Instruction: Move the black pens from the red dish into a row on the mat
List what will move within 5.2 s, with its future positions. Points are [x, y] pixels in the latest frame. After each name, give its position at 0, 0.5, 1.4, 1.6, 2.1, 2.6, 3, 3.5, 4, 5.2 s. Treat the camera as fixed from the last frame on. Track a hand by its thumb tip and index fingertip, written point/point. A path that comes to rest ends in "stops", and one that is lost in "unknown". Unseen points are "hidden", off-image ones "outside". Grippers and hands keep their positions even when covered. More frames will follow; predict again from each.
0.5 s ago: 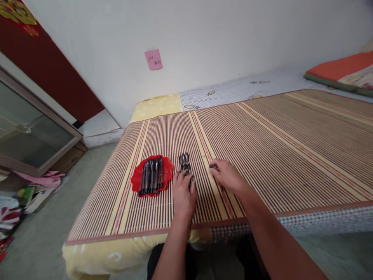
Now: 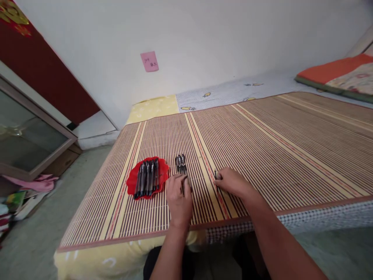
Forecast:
thin pen refill: [216, 174] [193, 173] [189, 173] [190, 173] hidden hidden hidden hidden hidden hidden
left hand: [187, 181]/[189, 177] [181, 180]/[183, 178] [178, 179]/[180, 176] [174, 167]/[177, 165] [175, 159]/[178, 155] [176, 158]/[175, 155] [174, 156]/[171, 155] [175, 155]/[174, 155] [177, 157]/[175, 156] [180, 154]/[184, 153]
right hand: [215, 181]/[221, 185] [196, 177]/[199, 179] [192, 174]/[191, 175] stops

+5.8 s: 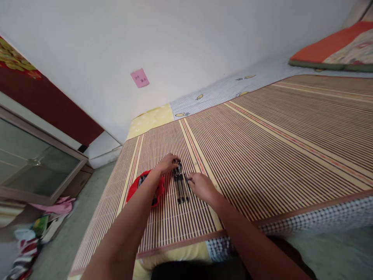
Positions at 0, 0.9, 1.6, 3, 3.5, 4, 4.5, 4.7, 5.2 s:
left hand: [177, 165]/[180, 162] [183, 170]/[181, 163] [178, 165]/[179, 162] [172, 168]/[176, 163] [156, 159]/[157, 155] [174, 190]/[177, 187] [170, 192]/[173, 189] [178, 194]/[180, 191] [188, 199]/[187, 187]

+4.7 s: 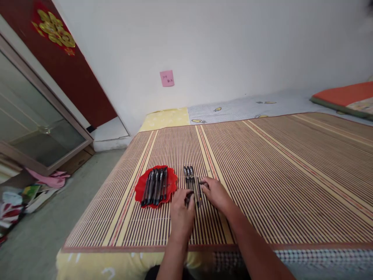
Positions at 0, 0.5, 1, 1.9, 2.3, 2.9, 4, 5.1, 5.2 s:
black pen: hidden hidden hidden hidden hidden hidden [150, 184] [200, 189] [199, 187]
pen cap: hidden hidden hidden hidden hidden hidden hidden [233, 169] [226, 172]
left hand: [192, 195]/[194, 192] [198, 202]/[199, 191] [194, 199]/[196, 189] [198, 203]/[199, 194] [196, 202]/[199, 194] [192, 196]/[194, 195] [159, 192]/[157, 193] [205, 190]/[203, 194] [203, 189]/[200, 191]
right hand: [203, 186]/[199, 185] [201, 188]/[197, 186] [201, 187]/[197, 187] [201, 184]/[197, 182] [201, 185]/[196, 184] [201, 184]/[197, 184] [212, 171]/[209, 170] [230, 161]/[227, 163] [222, 166]/[219, 167]

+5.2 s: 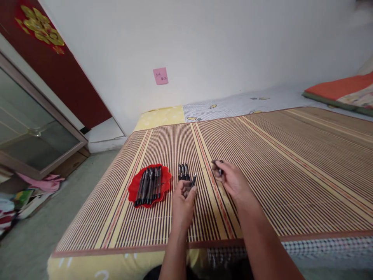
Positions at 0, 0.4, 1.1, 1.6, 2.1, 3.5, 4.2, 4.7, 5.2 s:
black pen: [192, 185] [189, 185] [191, 193] [191, 197] [192, 199] [192, 196] [194, 190] stops
pen cap: [219, 169] [199, 172] [195, 173] [195, 174] [196, 173] [200, 177] [200, 173] stops
left hand: [196, 186]/[193, 188] [192, 186]/[188, 188] [193, 184]/[192, 192] [192, 185]/[193, 192] [193, 187]/[196, 195] [185, 186]/[185, 185] [195, 198]/[198, 190] [197, 201]/[200, 191] [197, 201]/[199, 190]
right hand: [215, 162]/[213, 163] [191, 173]/[195, 176] [192, 176]/[192, 176] [193, 177]/[192, 176] [194, 176]/[192, 174] [197, 179]/[200, 182] [198, 175]/[197, 176] [198, 177]/[196, 178] [199, 177]/[194, 173]

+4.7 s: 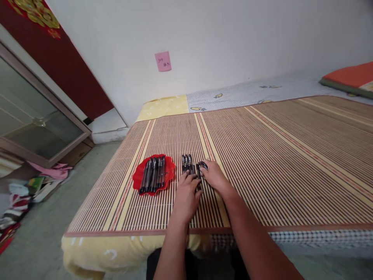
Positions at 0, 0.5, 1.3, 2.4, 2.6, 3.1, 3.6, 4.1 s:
pen cap: [202, 164] [203, 164] [200, 165] [192, 165] [196, 163] [195, 157] stops
left hand: [200, 191]/[203, 181] [200, 190]/[202, 179] [201, 191]/[201, 180] [193, 176]/[194, 178] [188, 174]/[189, 172] [174, 171]/[177, 168] [176, 171]/[179, 169] [177, 170]/[181, 169]
right hand: [201, 167]/[199, 168] [202, 167]/[197, 163] [201, 168]/[195, 164] [191, 166]/[191, 164] [197, 162]/[197, 161] [195, 153]/[197, 153] [196, 156]/[197, 157] [195, 156]/[197, 158]

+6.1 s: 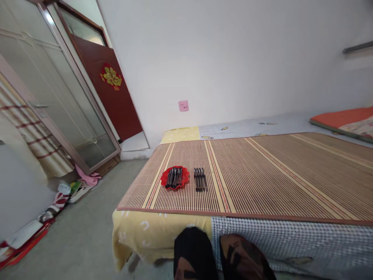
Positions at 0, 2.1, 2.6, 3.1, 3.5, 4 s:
black pen: [169, 178] [169, 178] [170, 175] [200, 200] [217, 226] [220, 239]
pen cap: hidden hidden hidden [203, 190] [220, 215] [243, 208]

